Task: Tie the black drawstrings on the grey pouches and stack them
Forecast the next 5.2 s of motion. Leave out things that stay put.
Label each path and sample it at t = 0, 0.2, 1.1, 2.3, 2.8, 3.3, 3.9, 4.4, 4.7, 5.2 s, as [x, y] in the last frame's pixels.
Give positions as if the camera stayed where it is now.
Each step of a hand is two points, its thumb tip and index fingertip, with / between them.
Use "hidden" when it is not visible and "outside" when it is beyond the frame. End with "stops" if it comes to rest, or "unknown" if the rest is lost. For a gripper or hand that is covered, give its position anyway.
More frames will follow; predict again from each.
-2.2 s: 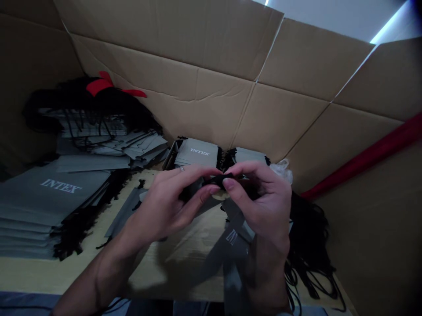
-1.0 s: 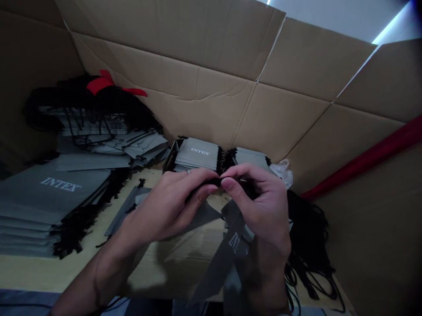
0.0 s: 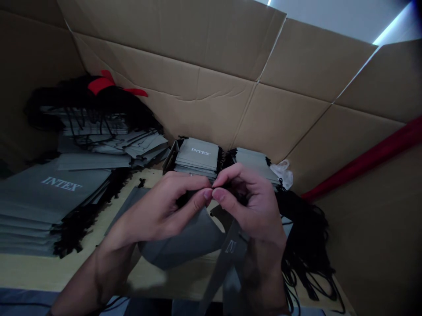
grey INTEX drawstring pouch: [198, 237] [197, 246] [201, 250] [200, 215] [201, 215] [202, 217] [203, 227] [199, 236] [196, 247] [203, 244]
left hand: [213, 195]/[203, 212] [214, 199]/[212, 218] [224, 188]/[217, 193] [210, 181]/[205, 174] [211, 175]/[210, 174] [213, 176]/[212, 175] [219, 191]/[203, 170] [214, 196]/[213, 203] [218, 193]/[205, 212] [205, 178]/[191, 204]

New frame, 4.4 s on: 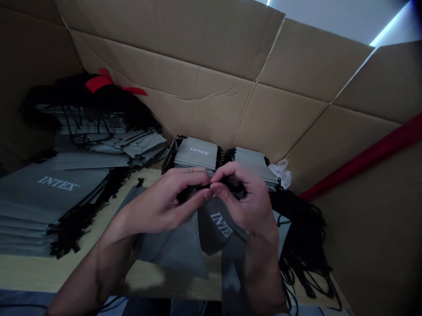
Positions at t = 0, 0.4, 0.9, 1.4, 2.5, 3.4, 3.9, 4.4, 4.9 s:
grey INTEX drawstring pouch: [198, 235] [195, 247] [203, 243] [138, 236] [199, 218] [205, 215] [211, 227] [208, 236] [206, 221]
left hand: [214, 195]/[212, 202] [217, 192]/[204, 211] [204, 178]/[190, 203] [37, 115]/[118, 184] [204, 183]/[209, 181] [212, 189]/[213, 181] [201, 199]/[210, 199] [205, 206]/[207, 201] [213, 187]/[217, 180]
right hand: [208, 187]/[212, 185] [213, 188]/[213, 186] [221, 190]/[215, 171] [203, 202]/[203, 189] [219, 178]/[219, 181] [223, 184]/[219, 185] [218, 194]/[213, 194] [218, 199]/[217, 199] [223, 183]/[226, 181]

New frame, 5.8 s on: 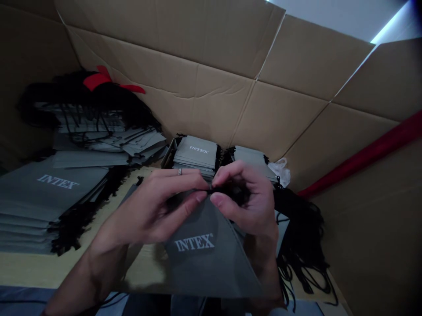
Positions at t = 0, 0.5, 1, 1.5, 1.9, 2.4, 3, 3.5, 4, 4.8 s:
grey INTEX drawstring pouch: [201, 243] [200, 232] [201, 235] [199, 233] [200, 237] [194, 239] [203, 234] [204, 246] [206, 236] [206, 273]
left hand: [202, 195]/[202, 207] [207, 185]/[213, 183] [209, 185]/[206, 195] [202, 188]/[201, 200] [203, 185]/[203, 195] [203, 189]/[205, 199] [210, 189]/[211, 194] [212, 197]/[206, 216] [207, 191]/[201, 208] [214, 201]/[212, 217]
right hand: [206, 201]/[214, 190] [219, 180]/[220, 177] [217, 185]/[220, 177] [214, 185]/[214, 184] [211, 186]/[215, 176] [214, 181]/[215, 182] [206, 189]/[212, 186] [212, 191]/[217, 191] [208, 203]/[215, 179] [222, 189]/[220, 187]

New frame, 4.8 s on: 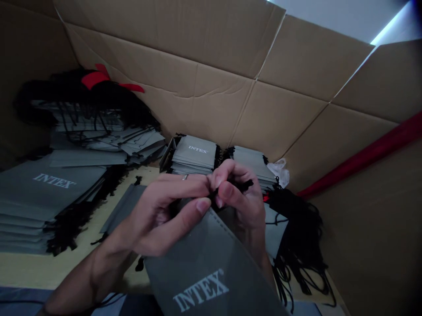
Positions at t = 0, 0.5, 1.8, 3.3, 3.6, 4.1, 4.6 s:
grey INTEX drawstring pouch: [201, 276] [197, 241] [190, 228] [188, 235] [182, 250] [192, 260] [172, 225]
left hand: [211, 203]/[209, 219] [206, 184]/[210, 188] [204, 182]/[209, 181] [202, 183]/[197, 193] [207, 189]/[201, 205] [208, 196]/[196, 217] [151, 158]/[154, 172]
right hand: [219, 190]/[217, 189] [216, 175]/[220, 173] [232, 171]/[228, 186] [197, 199]/[202, 171] [202, 190]/[201, 189] [210, 190]/[212, 195] [205, 236]/[202, 205]

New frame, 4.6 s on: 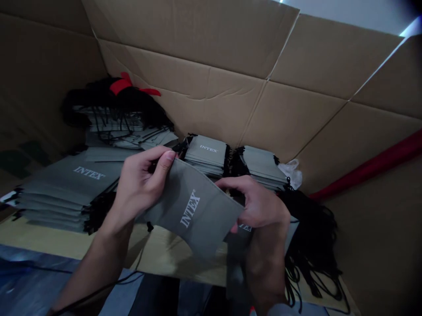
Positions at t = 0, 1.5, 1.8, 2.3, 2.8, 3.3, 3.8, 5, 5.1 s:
grey INTEX drawstring pouch: [190, 209] [161, 203] [162, 204] [151, 189] stops
grey INTEX drawstring pouch: [290, 228] [290, 228] [290, 228] [289, 240] [277, 233] [236, 212] [213, 199] [225, 195] [225, 198]
left hand: [171, 153]/[172, 166] [134, 232]/[148, 212] [152, 216]/[158, 204] [194, 193]/[206, 191] [215, 173]/[223, 176] [230, 177]/[230, 182] [221, 174]/[217, 186] [218, 182]/[226, 179] [218, 183]/[226, 180]
right hand: [216, 223]/[214, 196] [181, 220]/[181, 217] [223, 207]/[221, 210] [259, 227]/[262, 225] [246, 206]/[250, 206] [226, 182]/[226, 181] [233, 173]/[231, 169] [232, 180]/[230, 177] [230, 181]/[229, 178]

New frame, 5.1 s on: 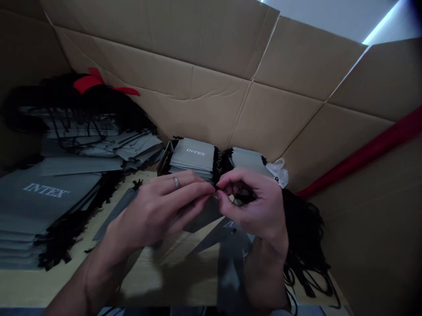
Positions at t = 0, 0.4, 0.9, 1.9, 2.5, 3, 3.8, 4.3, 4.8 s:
grey INTEX drawstring pouch: [214, 224] [214, 227] [191, 244] [208, 211] [215, 221] [213, 223] [211, 244] [203, 251] [217, 242]
left hand: [206, 197]/[214, 195] [206, 195]/[212, 195] [203, 199]/[207, 198] [207, 184]/[216, 178] [203, 184]/[218, 177] [209, 187]/[217, 179] [216, 206]/[206, 226] [209, 193]/[201, 210] [215, 198]/[219, 195]
right hand: [220, 192]/[218, 190] [218, 195]/[214, 195] [217, 200]/[216, 197] [219, 184]/[219, 188] [220, 183]/[222, 181] [219, 181]/[222, 181] [211, 221]/[218, 205] [220, 189]/[226, 177] [209, 189]/[225, 178]

